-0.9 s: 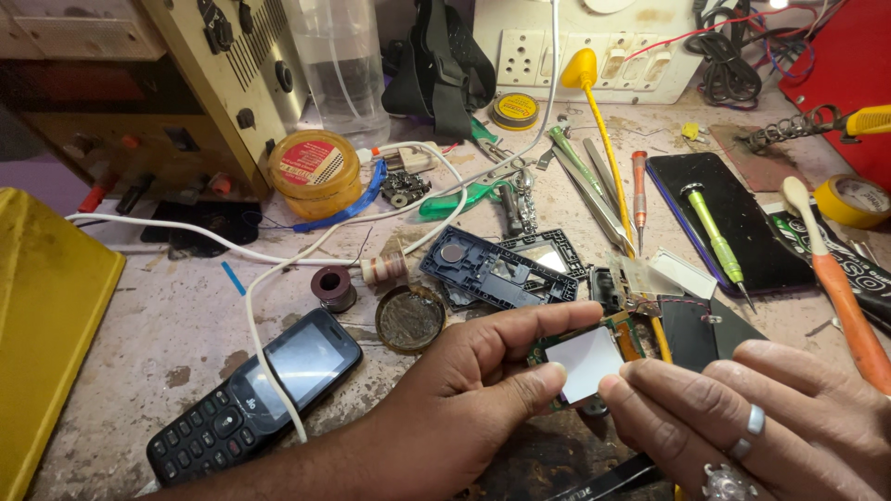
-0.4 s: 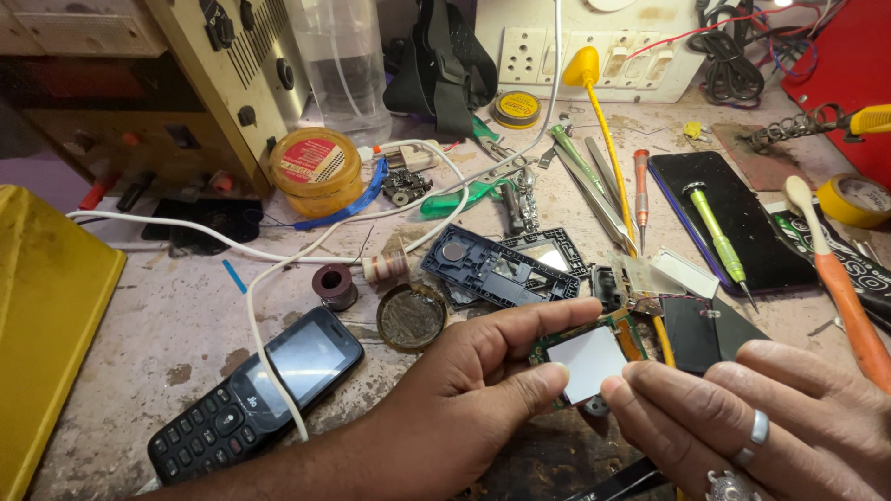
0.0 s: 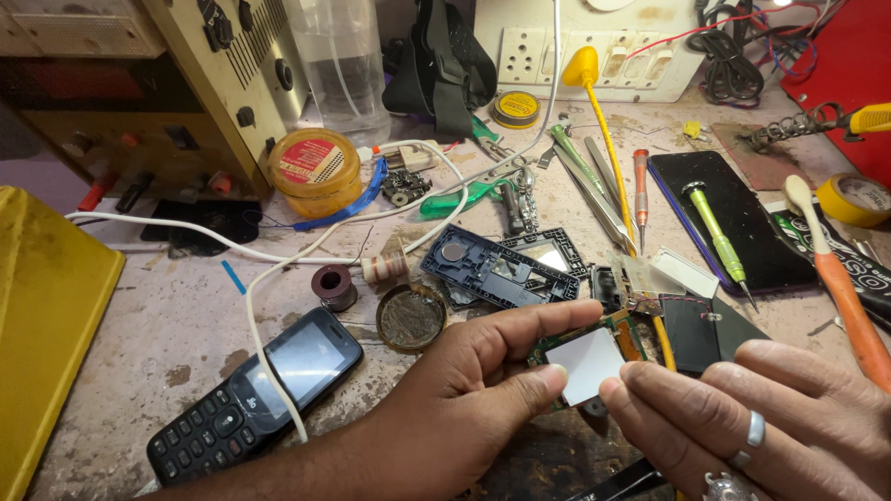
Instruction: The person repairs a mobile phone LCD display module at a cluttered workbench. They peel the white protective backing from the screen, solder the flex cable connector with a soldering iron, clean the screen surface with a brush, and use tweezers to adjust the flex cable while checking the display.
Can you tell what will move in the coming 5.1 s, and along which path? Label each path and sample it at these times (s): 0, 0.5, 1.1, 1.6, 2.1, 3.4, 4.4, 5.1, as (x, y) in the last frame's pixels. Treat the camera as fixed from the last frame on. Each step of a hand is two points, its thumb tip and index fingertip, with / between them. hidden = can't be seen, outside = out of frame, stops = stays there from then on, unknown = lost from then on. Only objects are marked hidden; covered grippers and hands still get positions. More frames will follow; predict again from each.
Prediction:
small LCD module on green circuit board: (588, 363) (588, 363) (582, 355) (580, 355) (578, 353) (560, 338) (606, 374) (638, 399)
black tweezers: (620, 486) (619, 486) (640, 471) hidden hidden (653, 417) (755, 310) (727, 301)
left hand: (562, 378)/(600, 316) (565, 381)/(605, 319) (556, 371)/(592, 311) (552, 367)/(580, 297) (551, 364)/(576, 295) (535, 343)/(551, 272) (565, 399)/(566, 250) (642, 404)/(627, 304)
right hand: (658, 450)/(612, 382) (654, 442)/(612, 387) (640, 423)/(614, 374) (746, 298)/(705, 306) (773, 292)/(732, 291) (623, 417)/(610, 272) (660, 402)/(637, 247) (656, 401)/(642, 261)

